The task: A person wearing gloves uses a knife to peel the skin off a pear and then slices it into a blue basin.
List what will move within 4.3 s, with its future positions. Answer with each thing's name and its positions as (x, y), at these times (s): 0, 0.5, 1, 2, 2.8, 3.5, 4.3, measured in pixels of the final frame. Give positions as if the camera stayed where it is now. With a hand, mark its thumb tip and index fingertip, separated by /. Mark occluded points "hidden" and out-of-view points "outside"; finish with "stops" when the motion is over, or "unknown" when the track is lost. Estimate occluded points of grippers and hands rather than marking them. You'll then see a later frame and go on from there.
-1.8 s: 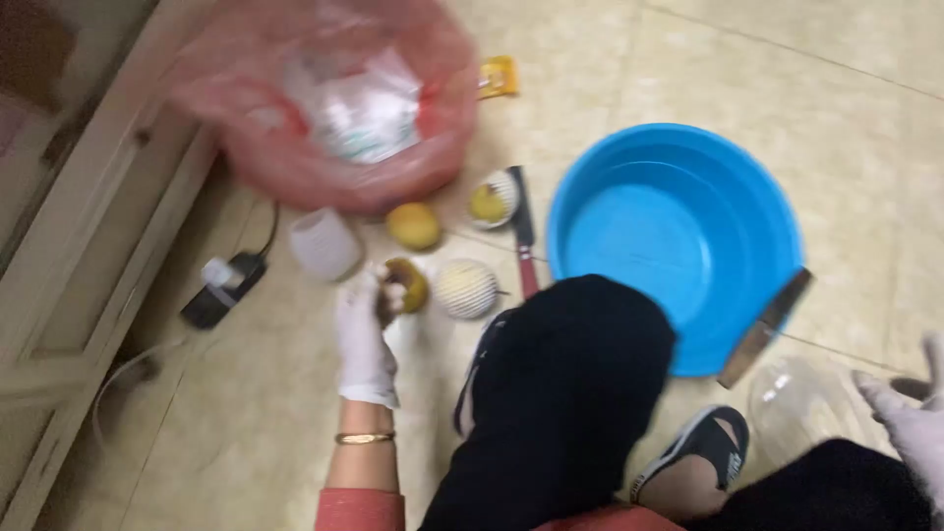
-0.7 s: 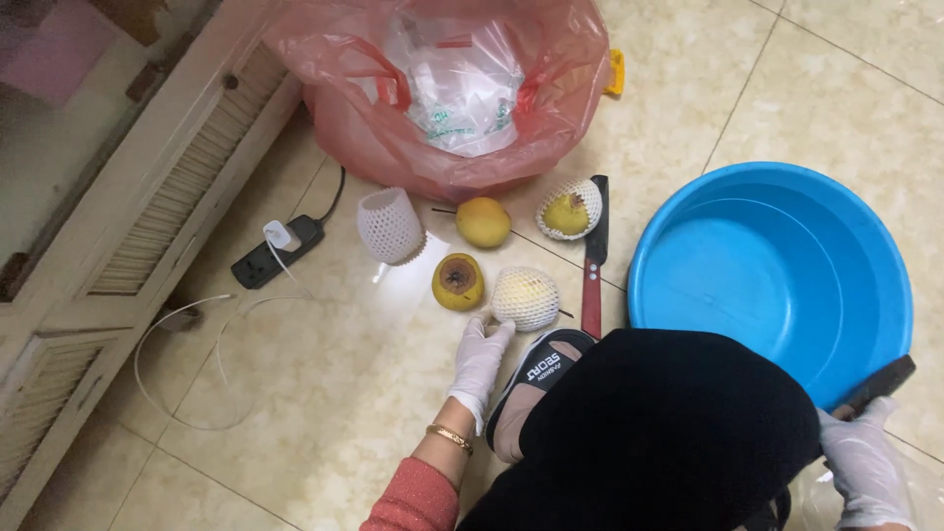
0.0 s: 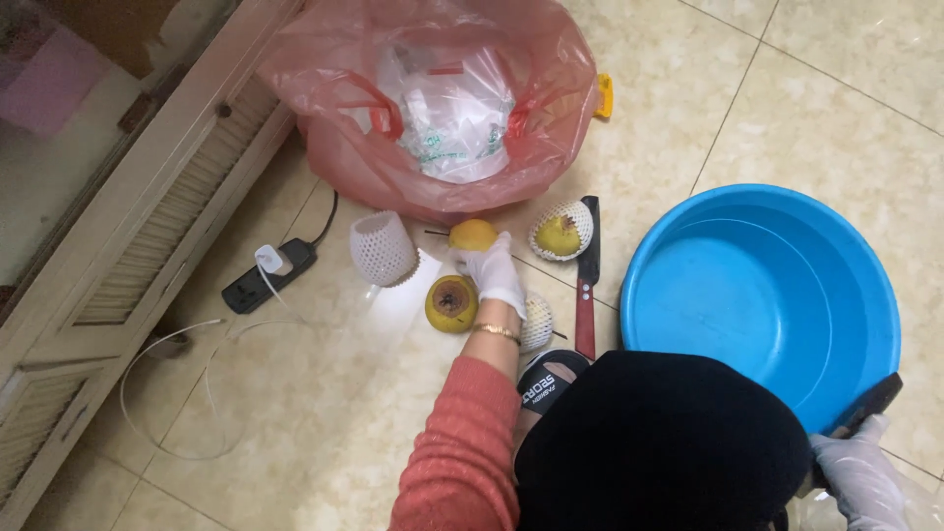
yellow pear: (474, 237) (459, 241) (584, 294) outside outside outside outside
dark knife with brown wooden handle: (858, 414) (927, 416) outside outside outside outside outside
left hand: (504, 233)/(450, 251) (475, 222)/(446, 251) (573, 307)/(581, 273) outside outside outside outside
right hand: (804, 433)/(853, 436) (905, 430)/(915, 423) outside outside outside/(941, 505) outside outside

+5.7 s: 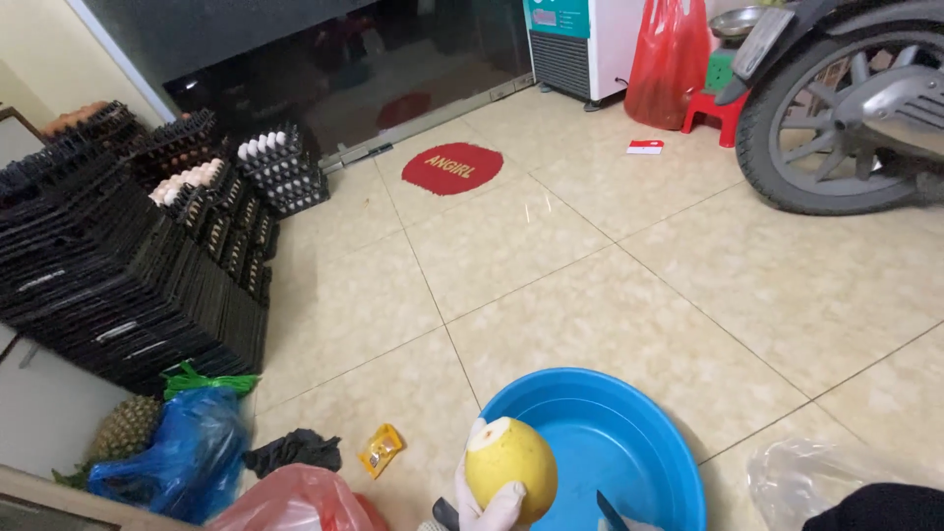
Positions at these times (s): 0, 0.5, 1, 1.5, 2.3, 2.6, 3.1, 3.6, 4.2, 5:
yellow pear: (510, 468) (509, 435) (493, 432) (541, 453) (548, 463) (552, 479) (545, 512) (556, 452) (552, 480) (549, 525)
dark knife with brown wooden handle: (612, 513) (598, 446) (611, 422) (585, 458) (590, 456) (588, 458) (587, 473) (585, 454) (586, 467) (584, 478)
left hand: (520, 488)/(485, 422) (505, 454)/(485, 404) (473, 458)/(485, 415) (542, 482)/(514, 411) (553, 495)/(522, 416) (541, 508)/(533, 424) (501, 511)/(536, 463) (536, 465)/(535, 415) (510, 475)/(537, 448) (491, 483)/(526, 458)
right hand: (635, 469)/(628, 491) (606, 436)/(600, 453) (602, 410)/(575, 371) (597, 489)/(566, 408) (600, 489)/(568, 394) (610, 501)/(572, 441) (615, 511)/(571, 457) (596, 506)/(573, 399) (611, 522)/(570, 420) (624, 521)/(579, 461)

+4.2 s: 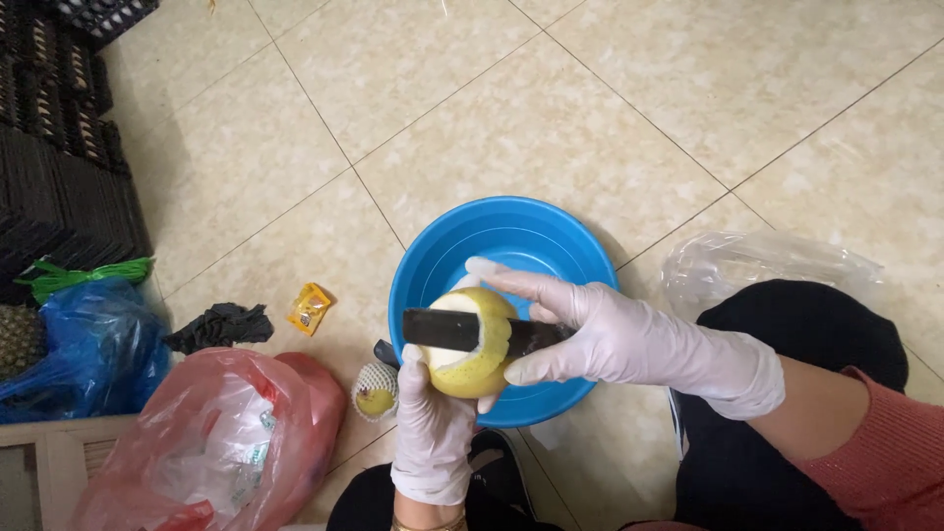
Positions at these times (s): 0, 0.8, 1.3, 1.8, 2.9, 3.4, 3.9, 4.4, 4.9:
yellow pear: (469, 345) (476, 380) (463, 324) (467, 350) (471, 389) (477, 323) (467, 347) (470, 360) (473, 370)
dark knife with brown wooden handle: (499, 333) (501, 340) (493, 310) (499, 333) (504, 352) (503, 315) (500, 337) (504, 355) (506, 344)
left hand: (419, 353)/(452, 314) (408, 357)/(449, 319) (436, 335)/(456, 282) (433, 368)/(466, 329) (406, 355)/(456, 313) (453, 344)/(475, 306) (441, 410)/(475, 377) (452, 443)/(471, 414) (443, 436)/(458, 406)
right hand: (526, 385)/(479, 284) (541, 378)/(497, 321) (520, 361)/(487, 293) (539, 384)/(509, 302) (531, 393)/(492, 324) (522, 363)/(495, 272) (534, 383)/(501, 301) (526, 402)/(483, 294) (555, 385)/(515, 316)

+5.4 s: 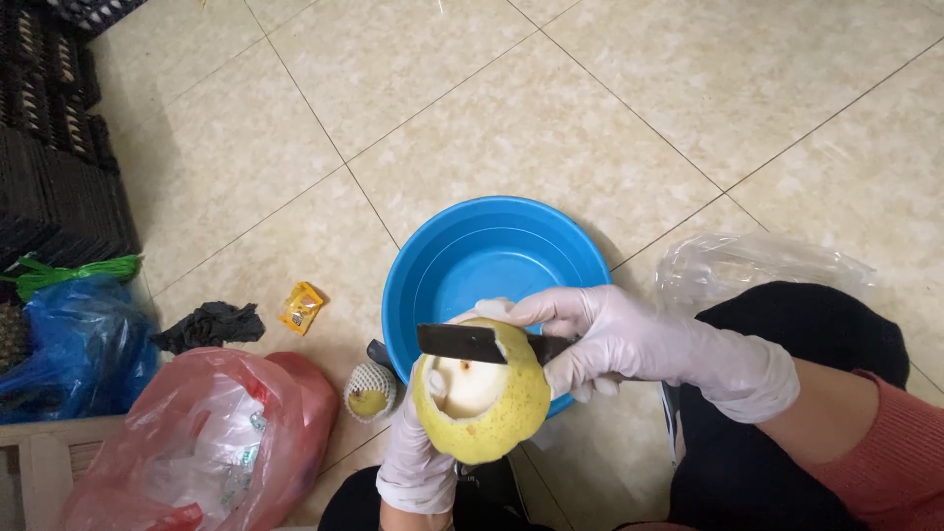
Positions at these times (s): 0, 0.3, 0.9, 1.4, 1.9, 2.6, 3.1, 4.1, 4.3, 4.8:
yellow pear: (475, 381) (473, 351) (474, 341) (467, 352) (470, 368) (473, 372) (486, 341) (420, 344) (432, 350) (457, 353)
dark knife with brown wooden handle: (510, 347) (512, 320) (506, 330) (503, 346) (509, 350) (508, 338) (584, 331) (553, 326) (527, 290) (553, 287)
curled strip of pear peel: hidden hidden hidden hidden hidden hidden (498, 301) (531, 371) stops
left hand: (437, 444)/(456, 390) (443, 370)/(458, 321) (453, 383)/(465, 325) (454, 453)/(468, 380) (447, 364)/(469, 288) (461, 366)/(474, 288) (435, 344)/(463, 306) (360, 342)/(399, 314) (378, 355)/(404, 298) (383, 340)/(450, 297)
right hand: (550, 391)/(509, 313) (537, 367)/(509, 296) (521, 378)/(499, 285) (528, 388)/(501, 302) (541, 396)/(494, 307) (545, 381)/(511, 317) (543, 296)/(513, 267) (572, 344)/(553, 303) (546, 317)/(527, 263) (542, 286)/(506, 228)

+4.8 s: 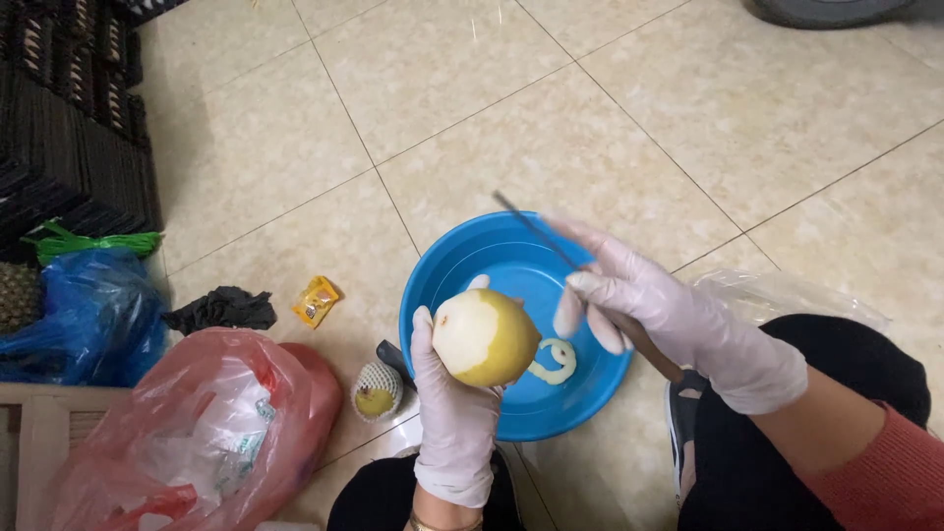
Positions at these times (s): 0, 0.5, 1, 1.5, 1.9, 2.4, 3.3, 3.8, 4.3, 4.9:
yellow pear: (484, 338) (496, 340) (492, 343) (497, 346) (495, 356) (498, 311) (503, 338) (505, 355) (497, 321) (498, 338)
dark knife with brown wooden handle: (586, 280) (529, 349) (519, 338) (521, 340) (520, 329) (528, 311) (540, 317) (544, 325) (525, 322) (528, 325)
left hand: (416, 317)/(481, 285) (436, 316)/(479, 300) (440, 321)/(485, 288) (452, 319)/(501, 288) (447, 316)/(498, 285) (498, 335)/(473, 278) (499, 364)/(487, 283) (480, 377)/(502, 285) (478, 318)/(487, 272) (485, 345)/(498, 275)
right hand: (578, 276)/(543, 223) (548, 392)/(515, 297) (535, 390)/(510, 309) (544, 381)/(514, 306) (546, 365)/(520, 317) (535, 352)/(520, 264) (558, 354)/(532, 302) (569, 354)/(534, 311) (542, 376)/(520, 287) (559, 374)/(528, 309)

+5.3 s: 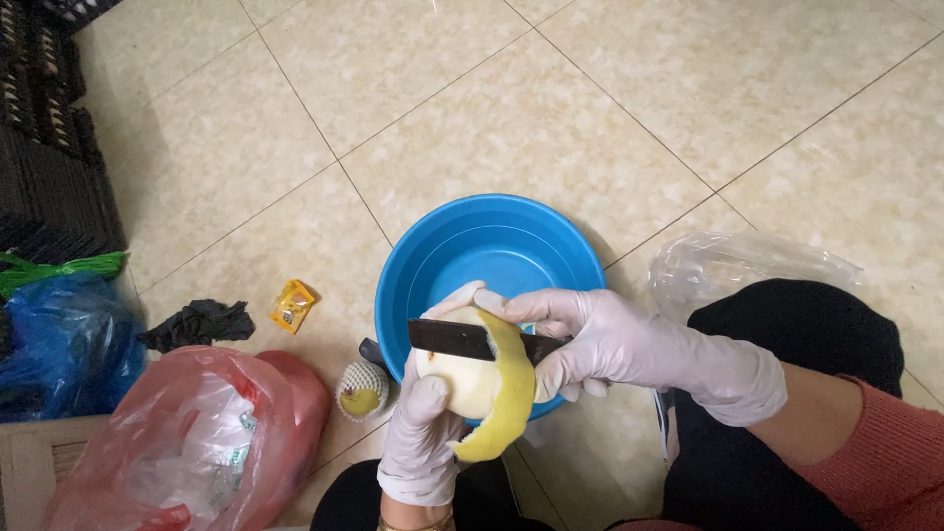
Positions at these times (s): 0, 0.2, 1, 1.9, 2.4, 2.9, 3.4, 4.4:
yellow pear: (466, 366) (467, 375) (469, 344) (469, 385) (467, 392) (473, 345) (472, 360) (474, 375)
dark knife with brown wooden handle: (501, 345) (502, 344) (495, 347) (506, 371) (501, 353) (498, 356) (499, 342) (505, 348)
left hand: (440, 383)/(469, 291) (437, 398)/(473, 295) (446, 363)/(454, 281) (447, 401)/(479, 310) (450, 412)/(477, 297) (490, 381)/(460, 283) (487, 388)/(465, 290) (489, 419)/(478, 306)
right hand: (539, 386)/(500, 315) (541, 380)/(503, 326) (523, 397)/(494, 324) (546, 421)/(492, 322) (537, 390)/(499, 332) (528, 403)/(488, 299) (537, 382)/(503, 321) (547, 380)/(507, 329)

